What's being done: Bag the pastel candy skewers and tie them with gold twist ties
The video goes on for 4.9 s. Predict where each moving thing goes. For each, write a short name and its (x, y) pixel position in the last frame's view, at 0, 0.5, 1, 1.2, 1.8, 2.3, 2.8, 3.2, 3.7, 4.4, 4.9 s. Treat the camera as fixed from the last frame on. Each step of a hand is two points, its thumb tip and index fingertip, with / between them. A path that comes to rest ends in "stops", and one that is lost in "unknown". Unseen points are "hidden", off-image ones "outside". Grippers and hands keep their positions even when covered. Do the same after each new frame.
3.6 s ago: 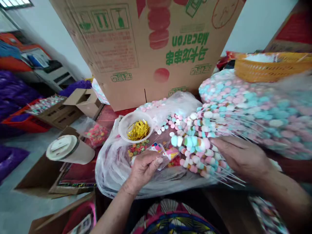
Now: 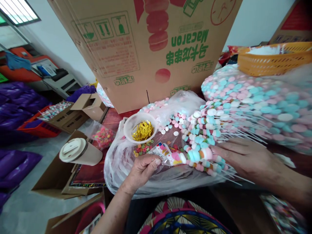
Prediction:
pastel candy skewer: (194, 156) (179, 164) (182, 170) (181, 171) (176, 163) (171, 172) (171, 170) (168, 167) (168, 167) (163, 172) (164, 167)
clear printed candy bag: (167, 158) (170, 168) (173, 174) (174, 173) (161, 169) (161, 177) (160, 176) (158, 172) (162, 174) (152, 176) (161, 168)
left hand: (159, 163)/(163, 165) (187, 180)/(183, 170) (193, 193)/(190, 181) (197, 195)/(188, 178) (170, 190)/(169, 164) (173, 197)/(176, 177) (172, 188)/(173, 160) (159, 179)/(162, 173) (172, 192)/(167, 183) (160, 198)/(156, 187) (167, 178)/(169, 156)
right hand: (224, 154)/(209, 153) (197, 158)/(195, 158) (200, 163)/(196, 161) (201, 166)/(196, 166) (196, 160)/(195, 162) (193, 164)/(185, 165) (186, 163)/(189, 169) (187, 161)/(186, 167) (184, 158)/(179, 156) (188, 167)/(179, 166) (186, 170)/(178, 170)

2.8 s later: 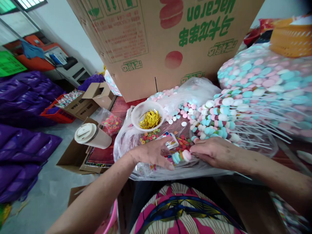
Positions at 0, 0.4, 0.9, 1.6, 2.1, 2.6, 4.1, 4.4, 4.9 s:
pastel candy skewer: (177, 157) (173, 155) (173, 155) (168, 159) (170, 155) (167, 155) (171, 156) (169, 159) (170, 154)
clear printed candy bag: (165, 162) (164, 159) (167, 160) (157, 161) (166, 156) (157, 153) (162, 156) (161, 160) (163, 153)
left hand: (177, 173)/(179, 148) (164, 165)/(167, 159) (176, 177)/(172, 169) (164, 181)/(161, 171) (172, 165)/(175, 145) (155, 159)/(155, 152) (166, 174)/(163, 164) (169, 179)/(162, 169) (172, 167)/(173, 156)
right hand: (193, 152)/(195, 158) (194, 150)/(193, 156) (191, 146)/(186, 144) (195, 155)/(185, 154) (192, 158)/(183, 158) (188, 160)/(180, 157) (198, 158)/(187, 156) (193, 161)/(182, 158) (193, 156)/(183, 154)

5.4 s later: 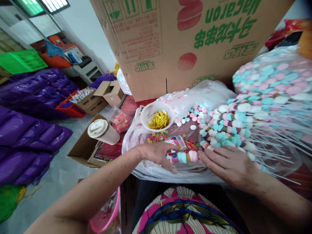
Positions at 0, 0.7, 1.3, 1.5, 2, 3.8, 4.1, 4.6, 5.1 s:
pastel candy skewer: (182, 157) (181, 157) (179, 158) (178, 159) (182, 157) (180, 156) (175, 165) (174, 161) (176, 170)
clear printed candy bag: (172, 157) (171, 156) (172, 156) (173, 158) (176, 158) (176, 155) (163, 173) (171, 161) (174, 171)
left hand: (176, 176)/(183, 158) (175, 166)/(174, 158) (182, 171)/(178, 159) (185, 174)/(183, 161) (180, 171)/(179, 164) (185, 169)/(184, 159) (194, 178)/(193, 158) (178, 180)/(176, 171) (172, 212)/(182, 192)
right hand: (209, 159)/(198, 157) (209, 161)/(198, 158) (203, 159)/(193, 157) (199, 159)/(190, 157) (197, 156)/(192, 153) (207, 151)/(216, 162) (194, 156)/(199, 164) (198, 153)/(209, 162) (200, 150)/(208, 160)

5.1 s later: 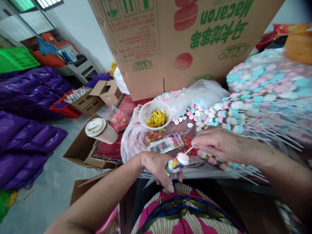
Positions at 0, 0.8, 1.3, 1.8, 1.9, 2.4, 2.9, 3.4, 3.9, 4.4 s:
pastel candy skewer: (175, 164) (170, 159) (170, 152) (170, 153) (170, 153) (171, 155) (171, 147) (171, 155) (169, 156) (172, 149)
clear printed candy bag: (172, 166) (169, 159) (167, 152) (168, 152) (169, 153) (169, 155) (171, 147) (170, 155) (168, 156) (171, 150)
left hand: (171, 204)/(180, 186) (180, 177)/(180, 165) (168, 159)/(164, 154) (173, 166)/(168, 146) (177, 164)/(174, 148) (182, 170)/(178, 161) (169, 153)/(170, 137) (170, 174)/(166, 166) (175, 169)/(175, 160) (171, 154)/(174, 141)
right hand: (197, 145)/(205, 154) (186, 154)/(188, 160) (198, 151)/(204, 159) (199, 150)/(205, 159) (197, 151)/(201, 159) (195, 155)/(203, 163) (191, 144)/(198, 153) (196, 148)/(206, 155) (193, 148)/(203, 155) (190, 145)/(197, 153)

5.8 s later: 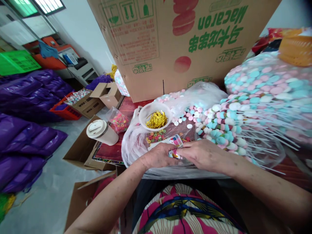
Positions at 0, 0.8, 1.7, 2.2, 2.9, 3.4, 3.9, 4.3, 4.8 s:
pastel candy skewer: (172, 154) (172, 150) (172, 152) (172, 156) (175, 150) (171, 149) (152, 169) (146, 151) (148, 151)
clear printed candy bag: (172, 154) (172, 150) (172, 152) (172, 156) (175, 150) (171, 149) (152, 169) (146, 151) (148, 151)
left hand: (182, 165)/(181, 156) (178, 157)/(179, 144) (170, 161)/(179, 151) (182, 158)/(183, 157) (174, 144)/(173, 153) (180, 151)/(180, 160) (167, 164)/(166, 168) (150, 152)/(154, 156) (151, 138)/(153, 143)

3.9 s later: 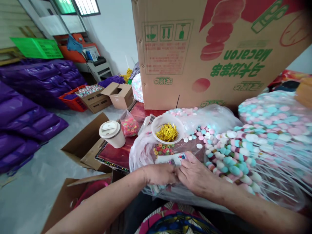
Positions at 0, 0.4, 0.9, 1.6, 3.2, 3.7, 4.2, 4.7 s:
pastel candy skewer: (160, 185) (156, 163) (160, 164) (182, 170) (228, 170) (272, 195) hidden hidden
clear printed candy bag: (160, 185) (156, 163) (160, 164) (182, 170) (228, 170) (272, 195) hidden hidden
gold twist tie: hidden hidden (172, 150) (188, 161) (214, 174) hidden hidden hidden
clear printed candy bag: (171, 159) (171, 159) (171, 159) (171, 159) (171, 159) (171, 159) (178, 162) (183, 156)
left hand: (177, 182)/(176, 187) (161, 165)/(163, 170) (165, 151)/(165, 156) (186, 160)/(184, 171) unknown
right hand: (181, 175)/(177, 175) (167, 146)/(169, 150) (175, 145)/(172, 149) (188, 164)/(191, 146) (216, 180)/(217, 188) (286, 217)/(260, 201) outside (187, 158)/(189, 166)

